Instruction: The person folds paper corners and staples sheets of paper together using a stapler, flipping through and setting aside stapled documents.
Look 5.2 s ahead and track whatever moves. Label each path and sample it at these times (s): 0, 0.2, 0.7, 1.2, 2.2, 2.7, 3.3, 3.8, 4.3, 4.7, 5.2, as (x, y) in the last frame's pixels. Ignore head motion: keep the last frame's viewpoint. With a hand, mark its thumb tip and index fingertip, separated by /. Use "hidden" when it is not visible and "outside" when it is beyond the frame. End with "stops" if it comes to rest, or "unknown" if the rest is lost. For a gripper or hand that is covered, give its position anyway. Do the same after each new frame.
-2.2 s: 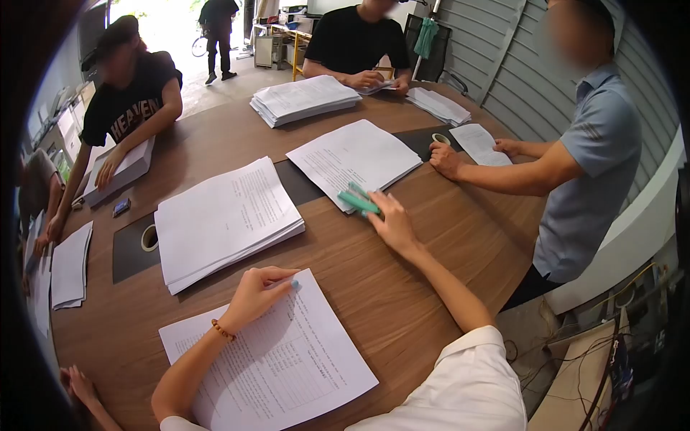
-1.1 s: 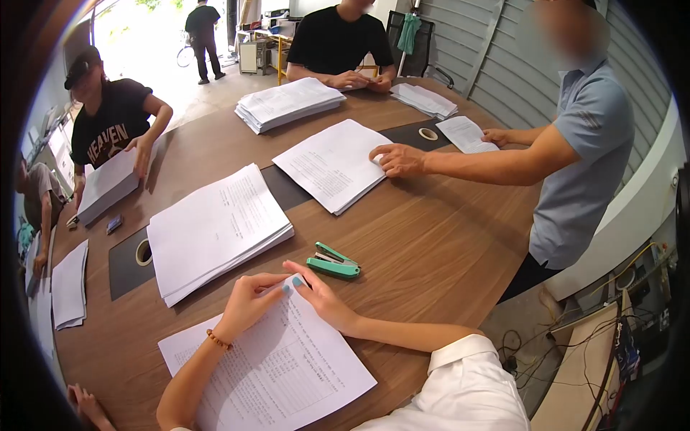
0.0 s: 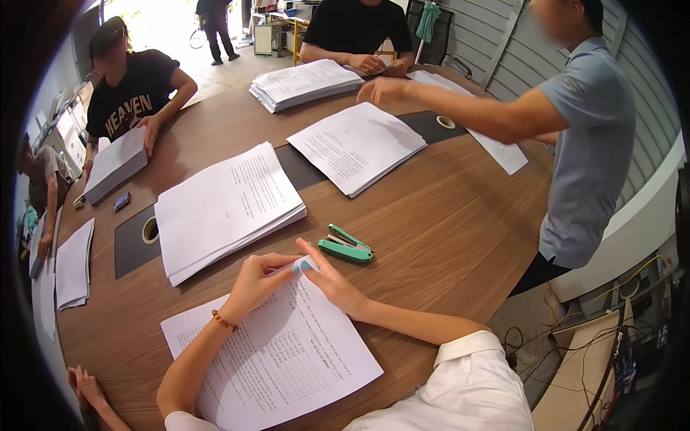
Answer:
left hand: (298, 271)/(299, 260) (297, 271)/(299, 261) (295, 273)/(300, 262) (294, 271)/(298, 260) (296, 266)/(299, 258) (295, 268)/(295, 257) (294, 269)/(296, 256) (296, 270)/(297, 255) (293, 283)/(298, 258) (293, 285)/(296, 258) (293, 288)/(292, 269)
right hand: (300, 267)/(299, 240) (300, 267)/(300, 240) (317, 234)/(299, 228) (316, 205)/(290, 213) (326, 267)/(309, 260) (323, 278)/(312, 261) (318, 284)/(315, 254) (314, 289)/(313, 256) (315, 297)/(316, 255) (318, 299)/(305, 272) (316, 299)/(312, 266)

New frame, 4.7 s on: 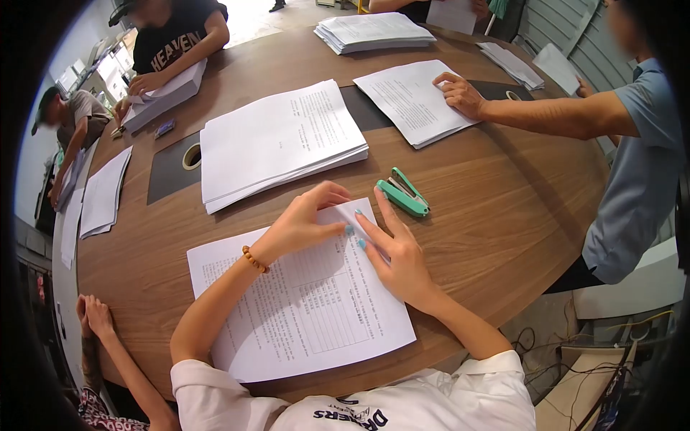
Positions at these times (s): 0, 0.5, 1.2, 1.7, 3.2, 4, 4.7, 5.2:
left hand: (342, 227)/(351, 200) (342, 231)/(345, 210) (339, 230)/(338, 217) (343, 231)/(343, 214) (338, 234)/(338, 222) (341, 232)/(339, 214) (342, 230)/(345, 207) (343, 209)/(350, 199)
right hand: (366, 247)/(359, 216) (365, 247)/(367, 210) (366, 246)/(370, 206) (367, 246)/(363, 214) (363, 250)/(368, 208) (366, 245)/(367, 211) (378, 224)/(376, 203) (377, 225)/(373, 205)

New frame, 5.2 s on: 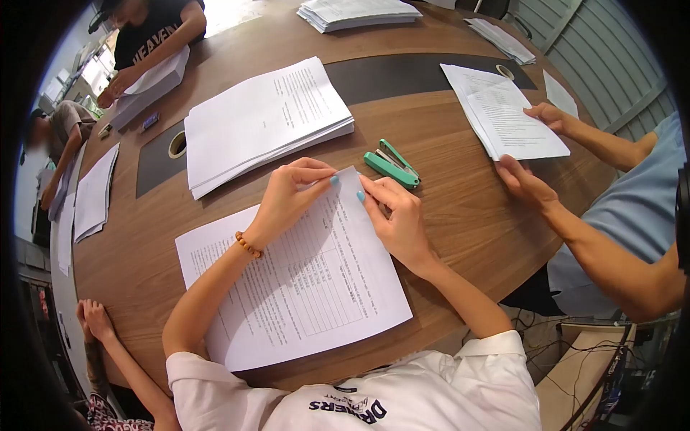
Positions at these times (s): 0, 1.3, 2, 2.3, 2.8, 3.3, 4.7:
green stapler: (392, 166) (383, 179) (368, 178) (368, 179) (367, 177) (367, 177) (423, 145)
set of printed sheets: (293, 274) (281, 277) (282, 278) (282, 277) (282, 277) hidden (288, 255)
right hand: (365, 198)/(360, 177) (378, 197)/(376, 167) (357, 196)/(374, 175) (357, 198)/(374, 177) (357, 195)/(377, 177) (354, 193)/(379, 177) (431, 131)/(407, 136)

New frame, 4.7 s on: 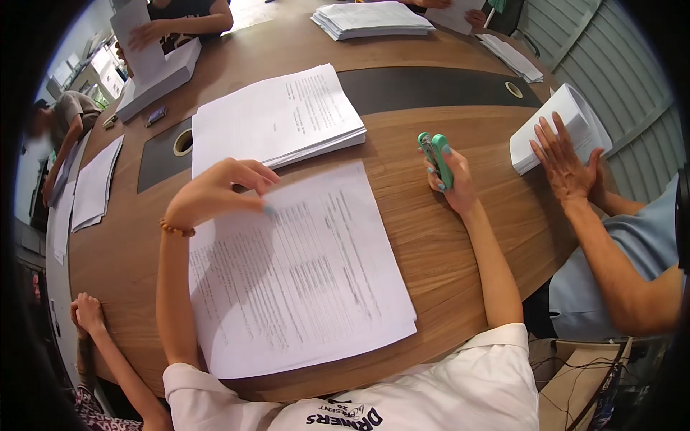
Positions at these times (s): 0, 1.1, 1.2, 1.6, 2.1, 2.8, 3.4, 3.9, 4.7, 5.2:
green stapler: (437, 159) (435, 160) (433, 160) (406, 176) (415, 177) stops
set of printed sheets: (296, 264) (276, 117) (276, 119) (278, 125) stops
left hand: (256, 202)/(252, 199) (282, 145)/(282, 141) (287, 151)/(283, 148) (322, 182)/(324, 168) (336, 211)/(341, 183) (333, 215)/(336, 191) (330, 219)/(327, 210) (330, 218)/(328, 205) stops
right hand: (446, 146)/(421, 150) (440, 148)/(420, 151) (431, 153)/(419, 152) (395, 181)/(409, 154) (367, 233)/(373, 197) (367, 235)/(368, 200) (370, 232)/(369, 197) (371, 231)/(373, 196) stops

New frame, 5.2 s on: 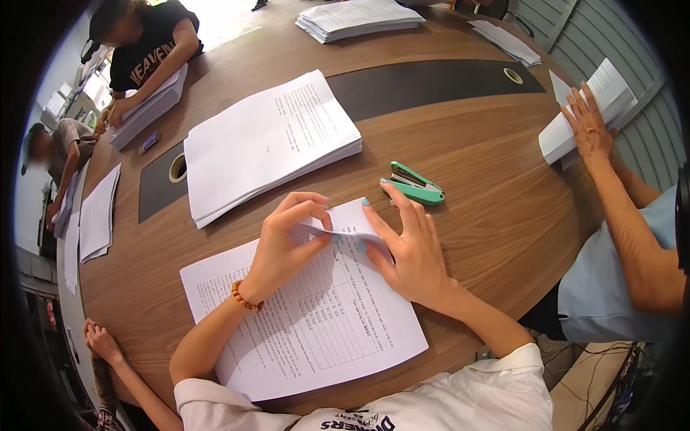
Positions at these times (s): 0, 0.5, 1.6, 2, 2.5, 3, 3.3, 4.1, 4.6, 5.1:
green stapler: (415, 186) (415, 186) (404, 185) (403, 208) (385, 209) (383, 208) (382, 202) (429, 173) stops
set of printed sheets: (304, 304) (304, 305) (306, 304) (301, 307) (301, 307) (300, 306) (301, 306) (303, 296) (176, 78) (266, 131)
left hand: (327, 241)/(325, 222) (327, 241)/(326, 217) (327, 217)/(342, 196) (330, 217)/(344, 201) (331, 217)/(345, 201) (331, 218)/(344, 201) (330, 219)/(344, 203) (256, 245)/(254, 244) (165, 60)/(171, 49) (260, 167)/(273, 158)
right hand: (372, 245)/(370, 209) (372, 243)/(366, 208) (400, 190)/(411, 160) (399, 228)/(390, 197) (376, 229)/(387, 205) (376, 226)/(387, 206) (377, 217)/(394, 202) (431, 162)/(413, 166) (431, 162)/(414, 164) (426, 165)/(413, 168)

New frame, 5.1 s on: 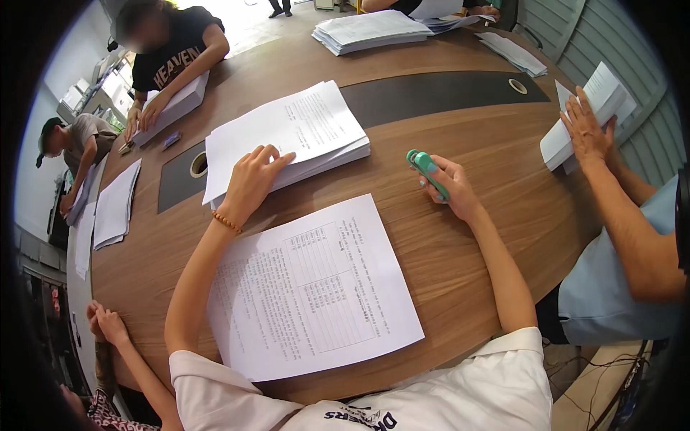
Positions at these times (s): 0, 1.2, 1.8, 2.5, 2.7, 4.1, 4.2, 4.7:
green stapler: (429, 175) (409, 185) (416, 186) stops
left hand: (277, 166)/(289, 158) (294, 176)/(294, 168) (352, 220)/(346, 204) (351, 221)/(346, 201) (351, 220)/(347, 199) (345, 223)/(346, 198) stops
right hand: (427, 165)/(417, 170) (401, 195)/(405, 169) (389, 191)/(375, 179) (384, 208)/(371, 191) (385, 207)/(370, 192) (386, 212)/(373, 192) (388, 210)/(374, 190) (385, 215)/(372, 196)

